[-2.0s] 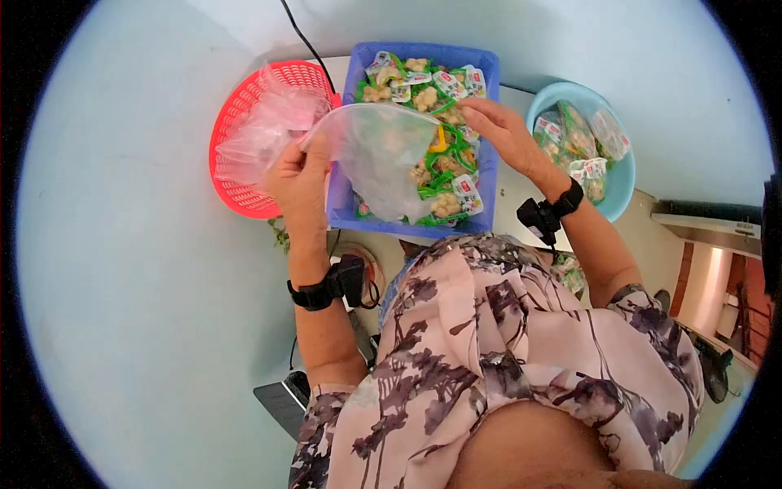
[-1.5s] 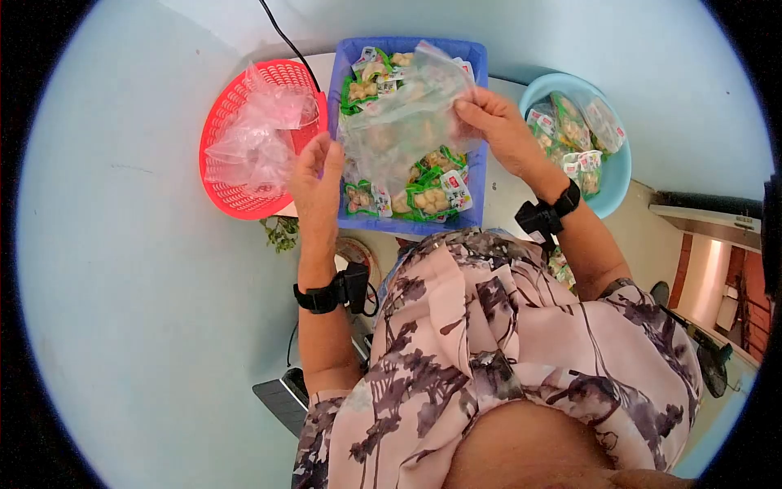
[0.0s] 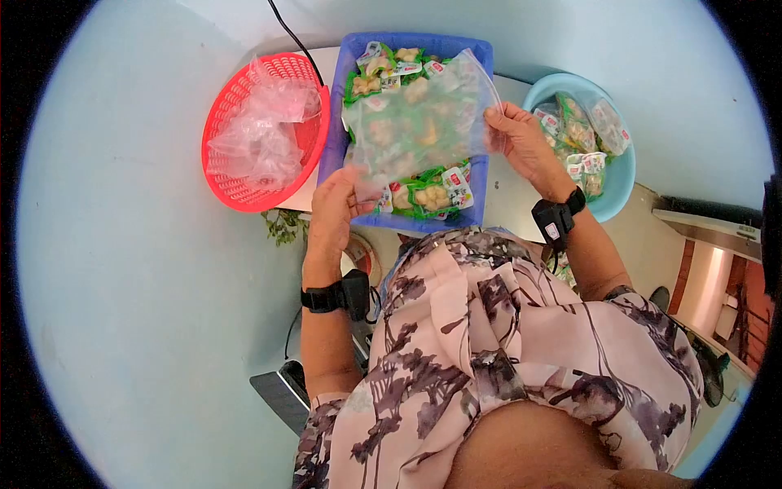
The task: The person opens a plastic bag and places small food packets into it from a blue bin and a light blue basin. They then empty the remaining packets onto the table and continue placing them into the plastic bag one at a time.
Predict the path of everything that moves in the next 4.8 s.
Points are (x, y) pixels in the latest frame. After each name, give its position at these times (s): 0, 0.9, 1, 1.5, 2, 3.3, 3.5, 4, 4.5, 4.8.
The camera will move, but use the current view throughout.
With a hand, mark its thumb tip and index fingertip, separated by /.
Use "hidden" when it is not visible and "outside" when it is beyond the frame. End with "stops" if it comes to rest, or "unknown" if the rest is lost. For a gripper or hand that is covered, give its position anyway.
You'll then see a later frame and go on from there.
clear plastic zip bag: (419, 122) (412, 152) (412, 151) (427, 166) (413, 155) (429, 149) (424, 149) (429, 142) (422, 143) (433, 147)
left hand: (353, 170)/(363, 171) (336, 156)/(343, 158) (338, 158)/(344, 157) (334, 180)/(340, 173) (450, 174)/(437, 171) (410, 165)/(412, 150) (423, 171)/(426, 153) (408, 165)/(408, 160) (403, 170)/(399, 164) (349, 174)/(336, 166)
right hand: (491, 110)/(489, 119) (482, 135)/(476, 140) (485, 133)/(480, 135) (480, 143)/(472, 143) (446, 146)/(432, 137) (465, 143)/(470, 96) (468, 135)/(463, 115) (461, 135)/(461, 127) (461, 138)/(462, 135) (488, 133)/(491, 134)

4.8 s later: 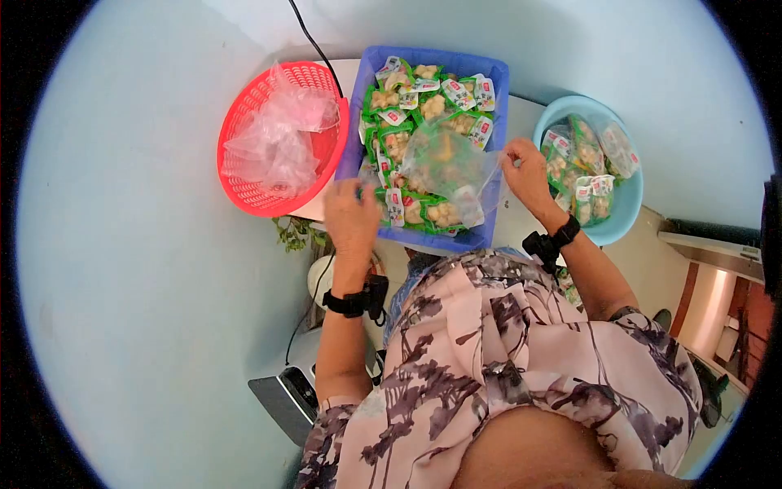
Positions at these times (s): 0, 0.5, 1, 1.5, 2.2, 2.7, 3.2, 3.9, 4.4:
clear plastic zip bag: (450, 166) (447, 162) (468, 173) (481, 173) (456, 176) (465, 169) (481, 177) (487, 178) (491, 178)
blue rectangular plastic bin: (425, 148) (426, 147) (435, 151) (446, 150) (418, 145) (406, 138) (399, 126) (394, 113) (390, 121)
pile of small food packets: (426, 142) (429, 143) (438, 145) (443, 142) (427, 136) (434, 138) (456, 140) (478, 132) (479, 147)
left hand: (368, 188)/(355, 180) (350, 190)/(336, 189) (364, 186)/(351, 196) (373, 184)/(368, 176) (351, 180)/(345, 176) (364, 171)/(354, 168) (417, 177)/(410, 167) (424, 173)/(419, 160) (425, 162)/(411, 162)
right hand: (504, 155)/(506, 156) (494, 147)/(499, 146) (515, 152)/(522, 153) (523, 151)/(530, 153) (486, 160)/(491, 158) (486, 150)/(493, 147) (491, 157)/(494, 150) (460, 167)/(461, 162) (498, 175)/(500, 169)

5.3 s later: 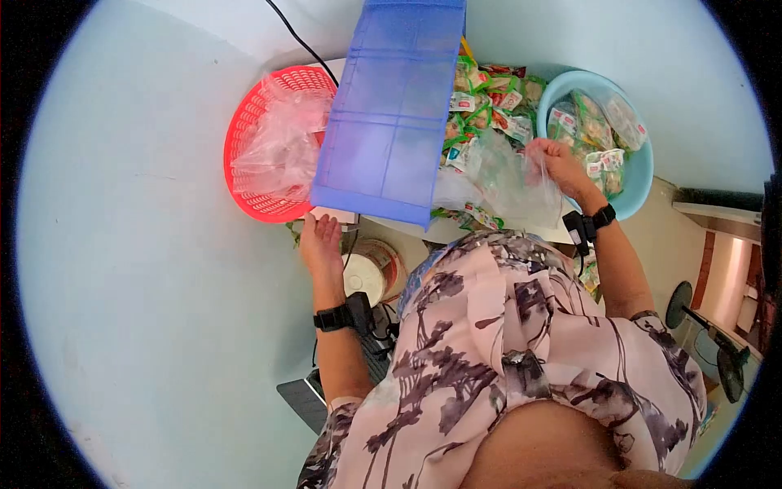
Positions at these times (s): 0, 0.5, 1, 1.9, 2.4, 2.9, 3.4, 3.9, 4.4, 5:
clear plastic zip bag: (513, 180) (527, 200) (547, 193) (576, 228) (564, 216) (588, 228) (619, 264) (611, 300) (599, 276) (587, 257)
light blue basin: (595, 144) (595, 144) (595, 144) (596, 144) (595, 146) (608, 155) (654, 217) (654, 278) (634, 235) (627, 211)
left hand: (304, 215)/(313, 214) (299, 197)/(312, 191) (346, 211)/(367, 211) (378, 216)/(380, 212) (401, 221)/(397, 212) (404, 232)/(409, 225) (424, 233)/(424, 230) (451, 234)/(438, 230) (420, 234)/(422, 242) (429, 196)/(431, 209)
right hand: (530, 148)/(528, 160) (538, 174)/(536, 184) (562, 180)/(557, 181) (605, 203)/(594, 200) (598, 204)/(594, 198) (620, 214)/(615, 209) (647, 264)/(646, 264) (635, 316)/(632, 317) (623, 275)/(620, 274) (605, 244)/(592, 256)

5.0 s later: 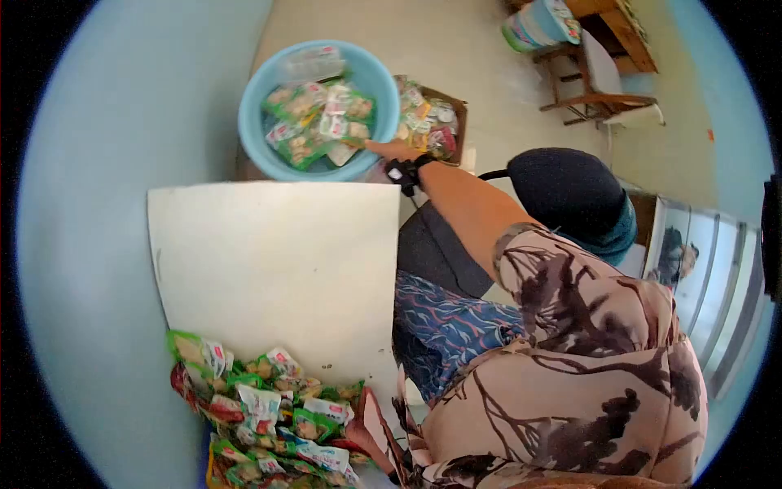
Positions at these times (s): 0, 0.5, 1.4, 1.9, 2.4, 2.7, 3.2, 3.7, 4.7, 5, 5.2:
clear plastic zip bag: (379, 175) (416, 133) (256, 463) (255, 474) (255, 484) outside (310, 205) (355, 148) (393, 122) (396, 108) (360, 122)
light blue basin: (319, 111) (422, 153) stops
left hand: (345, 403)/(351, 390) (368, 388)/(367, 377) (384, 417)/(381, 397) outside outside/(377, 482) (378, 440)/(369, 428) (376, 413)/(373, 401) (381, 407)/(381, 396) (393, 404)/(394, 395) stops
right hand: (364, 146)/(376, 159) (430, 127)/(427, 125) (230, 487)/(192, 473) outside outside outside (294, 178)/(281, 150) (339, 147)/(328, 115) (386, 102)/(371, 82) (386, 115)/(375, 75) (358, 123)/(341, 95)

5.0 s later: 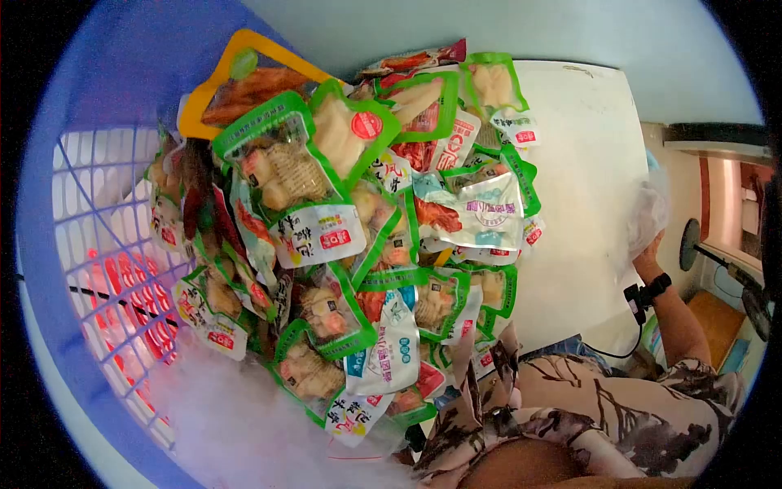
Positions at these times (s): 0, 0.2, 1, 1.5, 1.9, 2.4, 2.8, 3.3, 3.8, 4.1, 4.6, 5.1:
clear plastic zip bag: (638, 218) (636, 202) (627, 157) (642, 136) (667, 130) (673, 143) (667, 142) (655, 140) (652, 151) (652, 157) (653, 154) (629, 141)
red and white lidded bucket: (312, 408) (312, 408) (312, 408) (272, 312) (270, 305) (270, 299) (286, 269) (299, 250) (323, 217) (327, 215) (323, 215) (328, 191)
left hand: (346, 358)/(352, 352) (344, 355)/(350, 349) (255, 341)/(258, 317) (292, 315)/(298, 304) (284, 306)/(291, 297) (287, 299)/(294, 299) (315, 288)/(320, 290) (326, 286)/(326, 285) (344, 267)/(345, 269) (358, 264)/(354, 266) (346, 262)/(356, 244) (342, 272)/(354, 258)
right hand: (634, 214)/(649, 197) (640, 202)/(647, 185) (646, 174)/(650, 156) (651, 161)/(656, 145) (661, 161)/(662, 150) (660, 173)/(661, 158) (658, 175)/(661, 158) (653, 172)/(654, 160) (647, 178)/(647, 168) (648, 185)/(647, 179) (646, 188)/(647, 175) (636, 165)/(637, 145)

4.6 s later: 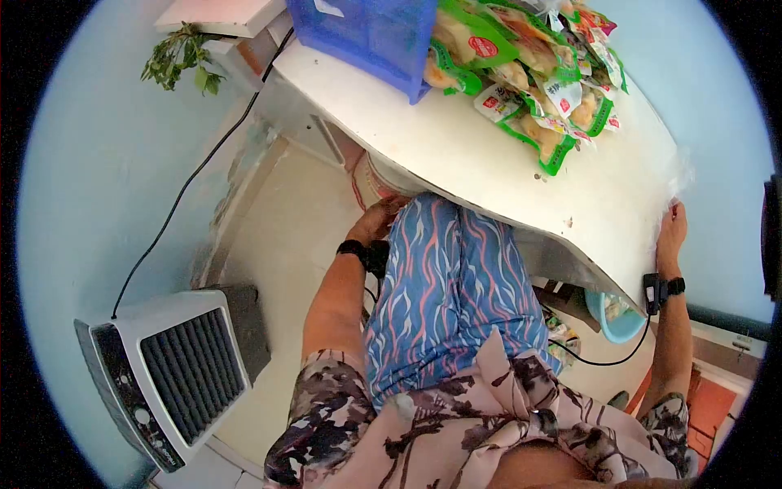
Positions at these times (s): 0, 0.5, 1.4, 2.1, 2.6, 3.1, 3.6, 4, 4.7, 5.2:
clear plastic zip bag: (672, 181) (656, 178) (630, 214) (644, 200) (650, 181) (648, 178) (647, 178) (645, 176) stops
red and white lidded bucket: (379, 181) (396, 163) stops
left hand: (403, 196)/(412, 199) (395, 199)/(407, 202) (406, 238)/(418, 218) (430, 227)/(436, 223) (441, 236)/(442, 229) (439, 234)/(441, 228) (474, 236)/(473, 230) (494, 245)/(507, 255) (498, 247)/(519, 249) (489, 254)/(508, 253)
right hand: (669, 210)/(669, 203) (661, 194)/(661, 188) (654, 214)/(652, 209) (653, 210)/(653, 203) (655, 206)/(656, 200) (651, 202)/(653, 197) stops

